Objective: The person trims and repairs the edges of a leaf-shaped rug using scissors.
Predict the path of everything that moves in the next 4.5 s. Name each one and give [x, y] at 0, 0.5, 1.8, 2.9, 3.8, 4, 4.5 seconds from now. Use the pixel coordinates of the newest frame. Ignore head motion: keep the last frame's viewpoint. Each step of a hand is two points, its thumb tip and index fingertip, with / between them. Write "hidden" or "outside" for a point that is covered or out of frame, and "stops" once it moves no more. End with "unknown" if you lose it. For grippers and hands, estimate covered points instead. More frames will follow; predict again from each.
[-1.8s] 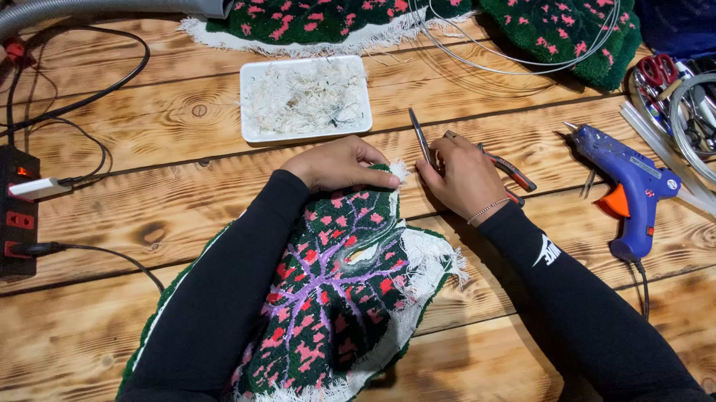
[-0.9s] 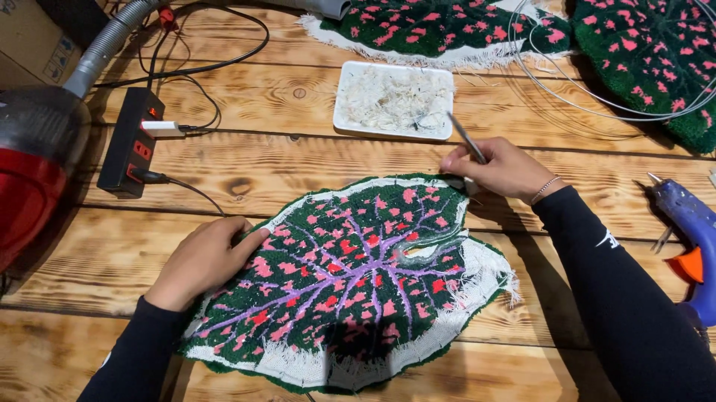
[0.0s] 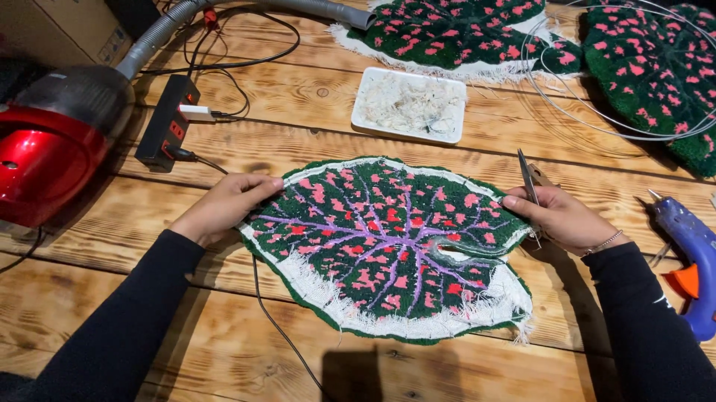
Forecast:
leaf-shaped rug with purple veins: [386, 243] [389, 239] [371, 223] [347, 231] [356, 216] [370, 210] [393, 203]
long steel scissors: [529, 188] [539, 187] [524, 207] [510, 212] [509, 97] [546, 94] [486, 130]
white tray of yarn scraps: [409, 105] [409, 105] [409, 105] [409, 105] [424, 97] [449, 84] [405, 175]
left hand: [277, 184]/[286, 196] [252, 154]/[277, 176] [244, 138]/[272, 146] [384, 188]/[378, 170] [280, 165]/[272, 154] [310, 143]/[306, 137] [396, 86]/[394, 87]
right hand: [511, 202]/[499, 209] [519, 200]/[507, 208] [506, 233]/[488, 222] [496, 223]/[491, 231] [477, 122]/[479, 124] [509, 122]/[510, 125] [471, 162]/[466, 159]

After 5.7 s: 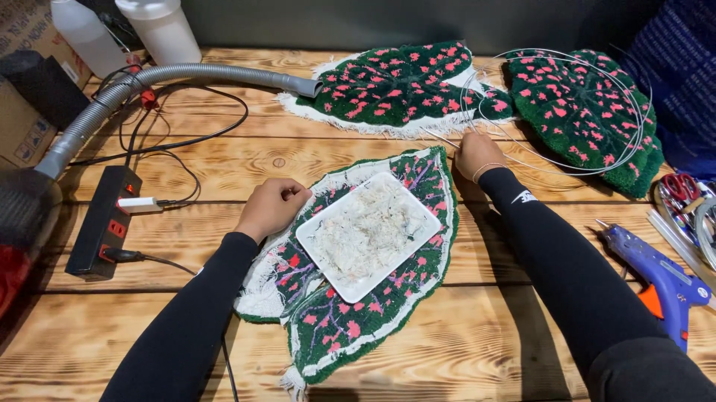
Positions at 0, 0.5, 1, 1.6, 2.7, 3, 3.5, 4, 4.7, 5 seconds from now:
leaf-shaped rug with purple veins: [360, 257] [352, 263] [355, 274] [365, 280] [362, 277] [371, 270] [378, 263] [386, 255] [382, 248] [377, 250]
long steel scissors: [450, 143] [394, 173] [403, 189] [365, 315] [379, 341] [396, 357] outside [446, 381] [458, 363] [473, 385]
left hand: [310, 195]/[304, 197] [308, 194]/[302, 194] [259, 250]/[254, 239] outside/[302, 386] [299, 382]/[300, 373] [343, 390]/[344, 381] [359, 381]/[360, 373] [386, 374]/[385, 366] [382, 378]/[386, 363] [374, 376]/[379, 368]
right hand: [462, 147]/[468, 149] [385, 202]/[391, 214] [392, 214]/[400, 231] [381, 344]/[386, 358] outside/[393, 349] outside/[410, 340] outside/[450, 394] outside/[480, 379] [522, 398]/[490, 352] outside

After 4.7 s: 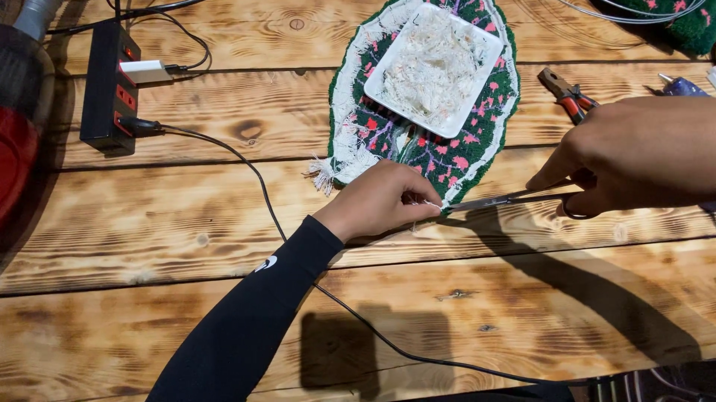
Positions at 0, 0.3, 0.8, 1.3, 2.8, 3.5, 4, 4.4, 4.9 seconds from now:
long steel scissors: [506, 200] [518, 218] [507, 212] [509, 187] [498, 188] [495, 192] [496, 188] [493, 190] [508, 192]
left hand: [436, 214]/[436, 204] [430, 211]/[432, 206] [428, 209]/[426, 203] [435, 201]/[431, 197] [433, 203]/[428, 198] [427, 202]/[423, 198] [430, 201]/[427, 195] [427, 199]/[425, 194] [430, 191]/[424, 190]
right hand: [573, 215]/[536, 188] [574, 240]/[582, 233] [549, 211]/[574, 241] [584, 200]/[552, 175] [552, 202]/[539, 178] [539, 213]/[523, 188] [551, 205]/[536, 189] [543, 202]/[554, 185] [579, 215]/[537, 194]

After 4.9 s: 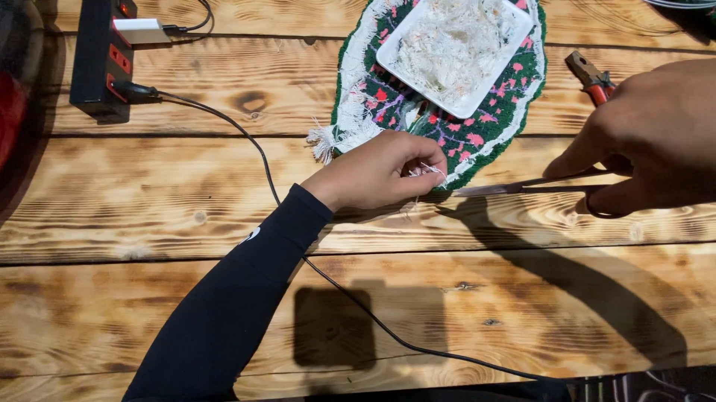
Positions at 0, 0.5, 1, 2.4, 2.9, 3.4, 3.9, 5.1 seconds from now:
long steel scissors: [524, 188] [516, 184] [512, 183] [511, 189] [509, 193] [505, 196] [507, 192] [506, 188]
right hand: [599, 215]/[554, 191] [584, 212]/[543, 183] [576, 214]/[542, 192] [566, 219]/[533, 198] [562, 222]/[534, 199] [562, 226]/[543, 202] [564, 211]/[535, 190] [570, 221]/[544, 186]

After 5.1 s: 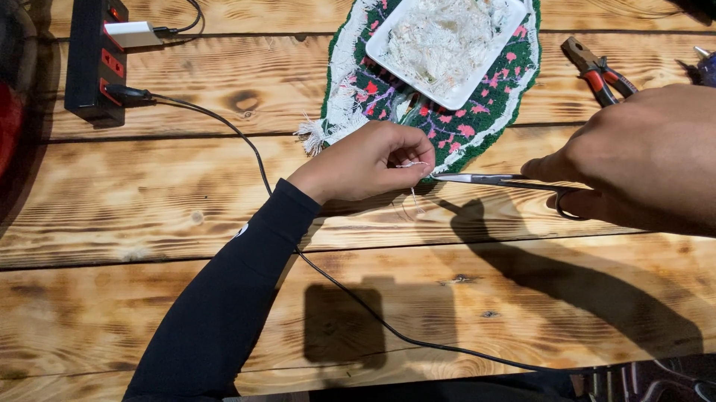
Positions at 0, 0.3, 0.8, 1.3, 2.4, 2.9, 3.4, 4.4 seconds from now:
right hand: [566, 212]/[539, 176] [564, 209]/[535, 177] [566, 195]/[576, 185] [578, 195]/[563, 186] [547, 204]/[533, 176] [556, 203]/[538, 188] [552, 206]/[523, 186] [550, 203]/[542, 195]

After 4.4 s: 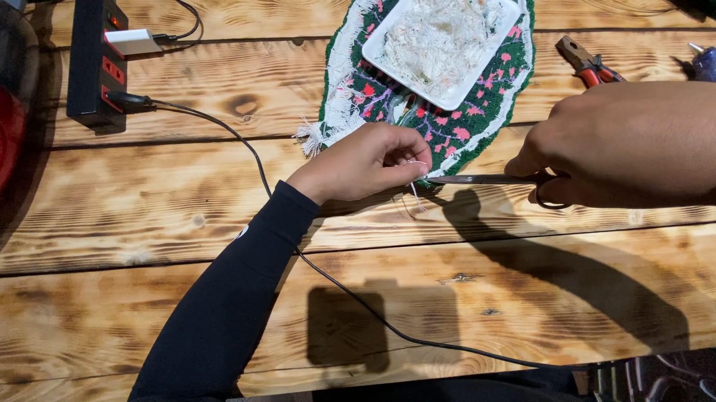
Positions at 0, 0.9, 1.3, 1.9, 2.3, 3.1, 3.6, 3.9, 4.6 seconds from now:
long steel scissors: [497, 180] [497, 191] [500, 193] [492, 199] [486, 202] [489, 200] stops
left hand: [425, 173]/[423, 170] [421, 170]/[413, 165] [424, 170]/[414, 167] [421, 171]/[408, 170] stops
right hand: [549, 201]/[540, 193] [543, 220]/[527, 186] [542, 225]/[533, 191] [526, 236]/[517, 207] [520, 241]/[525, 223] [526, 237]/[510, 211] [524, 239]/[519, 213] [524, 224]/[545, 211] [521, 219]/[526, 212]

